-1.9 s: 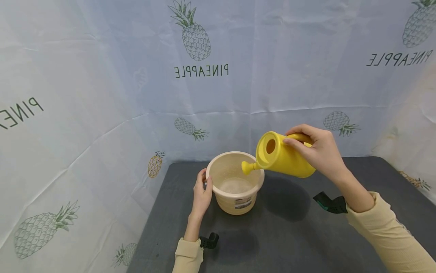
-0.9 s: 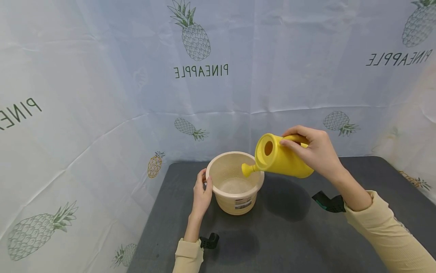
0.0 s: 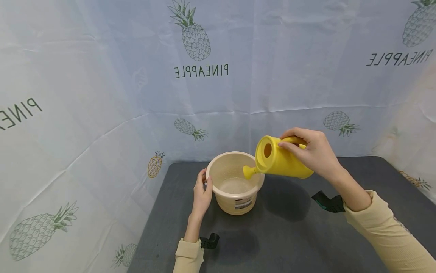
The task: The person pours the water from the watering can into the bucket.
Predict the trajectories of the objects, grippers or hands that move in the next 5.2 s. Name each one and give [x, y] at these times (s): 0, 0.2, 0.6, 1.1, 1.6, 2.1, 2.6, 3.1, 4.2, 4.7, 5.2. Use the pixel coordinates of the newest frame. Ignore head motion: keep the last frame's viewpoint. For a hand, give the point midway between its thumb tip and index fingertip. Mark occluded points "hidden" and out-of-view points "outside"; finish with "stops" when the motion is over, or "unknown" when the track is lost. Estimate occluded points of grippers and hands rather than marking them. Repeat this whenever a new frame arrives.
yellow watering can: [283, 158] [284, 158] [283, 159] [283, 160] [282, 159] [281, 159] [280, 161] [279, 161] [278, 162] [286, 162] [290, 166]
right hand: [281, 145] [281, 146] [280, 147] [280, 148] [279, 148] [277, 148] [275, 149] [274, 150] [275, 151] [291, 152] [303, 156]

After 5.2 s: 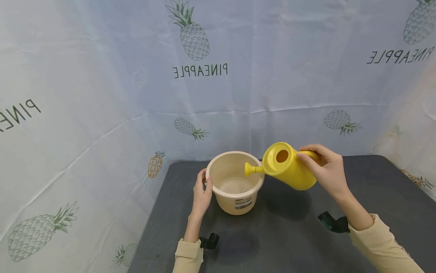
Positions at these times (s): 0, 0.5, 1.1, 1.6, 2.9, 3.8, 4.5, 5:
yellow watering can: [290, 166] [292, 171] [292, 175] [297, 178] [308, 183] [301, 185] [297, 186] [297, 187]
right hand: [303, 156] [311, 160] [316, 165] [323, 171] [336, 180] [324, 183] [319, 185] [319, 187]

